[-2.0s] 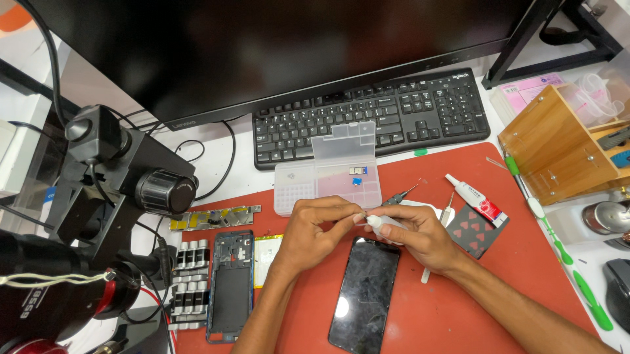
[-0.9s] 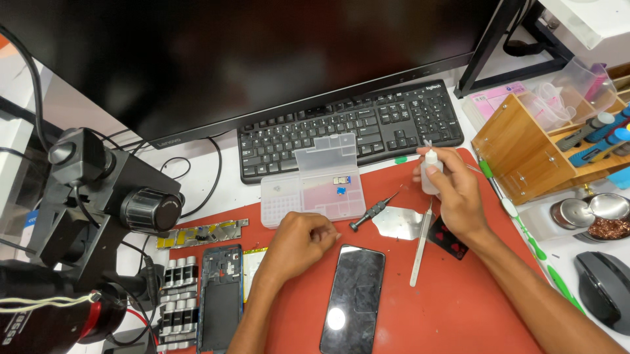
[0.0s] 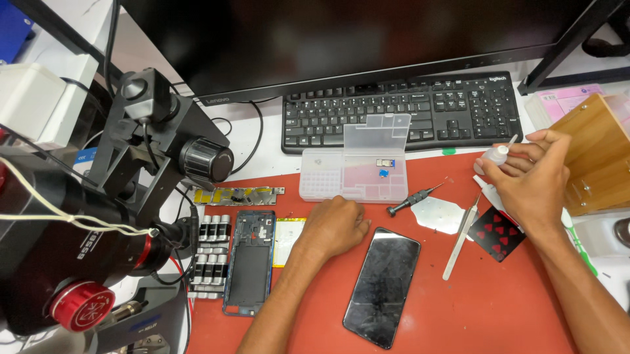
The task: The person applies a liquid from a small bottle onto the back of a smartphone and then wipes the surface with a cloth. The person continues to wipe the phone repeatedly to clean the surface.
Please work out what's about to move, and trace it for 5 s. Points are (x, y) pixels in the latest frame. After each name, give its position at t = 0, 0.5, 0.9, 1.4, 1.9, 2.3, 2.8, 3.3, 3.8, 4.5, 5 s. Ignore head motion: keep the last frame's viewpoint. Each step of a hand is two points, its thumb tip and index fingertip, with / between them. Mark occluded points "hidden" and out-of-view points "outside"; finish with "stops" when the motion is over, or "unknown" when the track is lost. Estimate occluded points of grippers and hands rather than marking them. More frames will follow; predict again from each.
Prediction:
thin metal pry card: (440, 215) (440, 215) (440, 215) (440, 215) (440, 215) (440, 215) (441, 214) (436, 213) (439, 214) (439, 213) (447, 200)
silver tweezers: (461, 239) (461, 239) (461, 239) (464, 245) (467, 247) (467, 247) (467, 247) (460, 245) (477, 243) (482, 250) (482, 250)
left hand: (363, 222)/(345, 231) (357, 219)/(344, 229) (365, 231)/(353, 230) (398, 299)/(355, 245) (403, 303)/(375, 244) (396, 311)/(378, 235) (375, 308)/(402, 230) (376, 308)/(406, 236) (372, 306)/(403, 243) (370, 308)/(402, 246) (371, 311)/(401, 249)
right hand: (482, 160)/(530, 141) (494, 150)/(508, 152) (450, 218)/(491, 243) (455, 227)/(489, 247) (459, 217)/(479, 231) (456, 214)/(477, 231) (451, 207)/(469, 211) (437, 228)/(453, 202) (449, 218)/(450, 204) (444, 223)/(454, 205) (451, 196)/(452, 181)

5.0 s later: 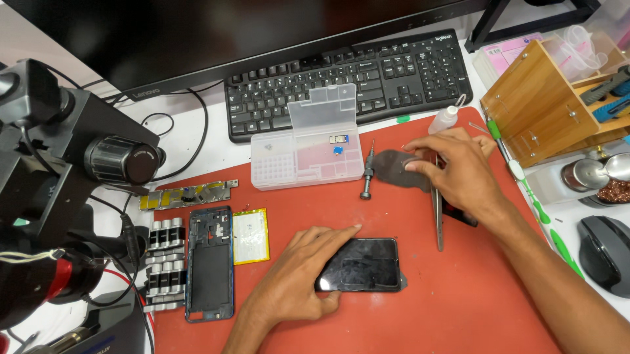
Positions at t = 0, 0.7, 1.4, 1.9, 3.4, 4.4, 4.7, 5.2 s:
black smartphone screen panel: (346, 265) (355, 267) (352, 269) (358, 266) (357, 276) stops
thin metal pry card: (404, 170) (394, 183) (403, 186) (402, 181) (409, 179) (392, 200) (387, 204) (391, 226)
left hand: (334, 295)/(358, 228) (334, 295)/(370, 234) (362, 302)/(391, 242) (374, 293)/(400, 241) (378, 316)/(413, 314) (356, 185)/(357, 172) (358, 190)/(359, 177) (358, 249)/(348, 219)
right hand: (406, 165)/(406, 150) (402, 169)/(402, 146) (405, 164)/(407, 169) (404, 170)/(399, 163) (412, 167)/(405, 163) (413, 168)/(392, 169) (386, 205)/(376, 186) (379, 227)/(375, 229)

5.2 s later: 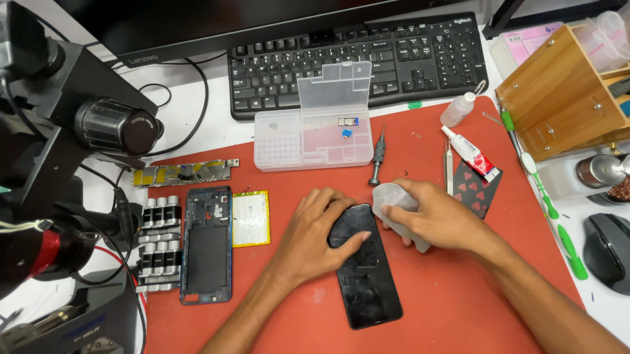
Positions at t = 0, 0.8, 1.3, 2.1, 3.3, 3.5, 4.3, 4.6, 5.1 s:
thin metal pry card: (400, 215) (395, 219) (398, 219) (392, 215) (391, 222) (388, 221) (389, 220) (392, 227) (400, 242)
right hand: (389, 215)/(384, 217) (376, 213)/(384, 223) (380, 211)/(390, 222) (373, 211)/(380, 217) (374, 223)/(388, 237) (372, 220)/(385, 237) (373, 219)/(387, 235) (380, 228)/(396, 243) (386, 239)/(398, 254)

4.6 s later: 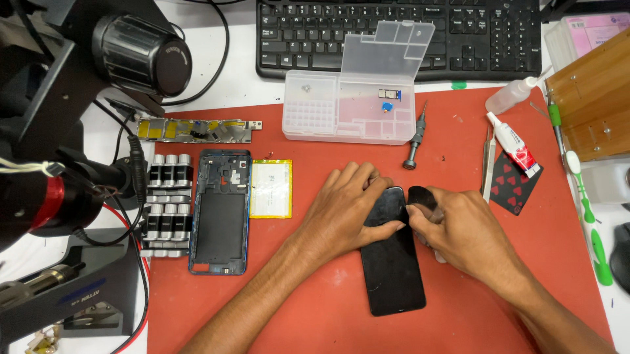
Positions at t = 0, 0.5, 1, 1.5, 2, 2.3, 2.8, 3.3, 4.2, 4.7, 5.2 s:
thin metal pry card: (425, 212) (432, 229) (444, 227) (430, 206) (425, 200) (423, 202) (423, 210) (434, 254) (431, 218) (426, 205) (424, 209)
right hand: (412, 212)/(427, 229) (416, 224)/(428, 242) (428, 217)/(442, 244) (413, 198)/(418, 210) (408, 192)/(406, 188) (404, 200)/(403, 195) (411, 210)/(427, 223) (420, 248)/(444, 268) (410, 207)/(420, 224) (407, 193)/(407, 202) (404, 207)/(415, 220)

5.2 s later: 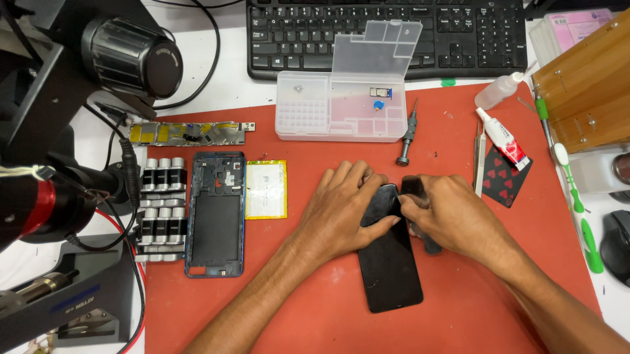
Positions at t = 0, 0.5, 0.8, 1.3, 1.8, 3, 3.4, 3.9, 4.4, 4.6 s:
thin metal pry card: (418, 206) (429, 244) (439, 273) (435, 218) (425, 204) (419, 209) (427, 247) (448, 229) (426, 201) (425, 202)
left hand: (391, 220)/(385, 184) (395, 219)/(383, 186) (396, 219)/(384, 187) (396, 225)/(387, 186) (390, 247)/(383, 189) (392, 247)/(385, 191) (396, 244)/(380, 192) (395, 245)/(381, 194) (390, 245)/(383, 191) (390, 245)/(383, 191)
right hand: (398, 204)/(410, 217) (415, 237)/(437, 254) (421, 266)/(439, 287) (409, 212)/(417, 228) (401, 194)/(406, 207) (402, 208)/(414, 221) (415, 240)/(437, 257) (425, 211)/(433, 229) (401, 195)/(407, 204) (401, 190)/(407, 199)

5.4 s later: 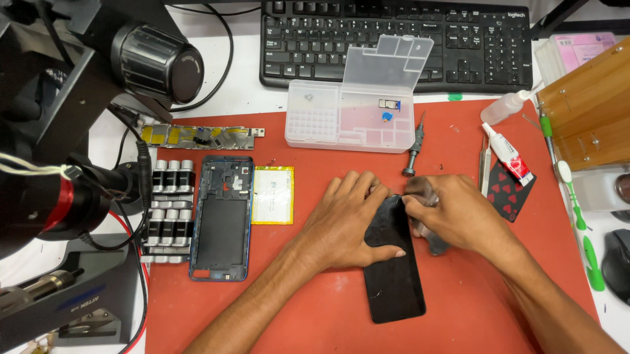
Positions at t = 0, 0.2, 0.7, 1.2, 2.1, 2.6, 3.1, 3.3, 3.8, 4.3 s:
thin metal pry card: (424, 207) (422, 208) (423, 221) (445, 242) (428, 217) (422, 208) (423, 220) (422, 224) (456, 259) (448, 242)
right hand: (405, 194)/(407, 201) (405, 197)/(405, 205) (405, 218)/(411, 232) (432, 233)/(445, 254) (412, 201)/(414, 213) (411, 204)/(409, 212) (413, 215)/(433, 233) (413, 220)/(432, 239) (440, 249)/(458, 271) (414, 243)/(427, 245)

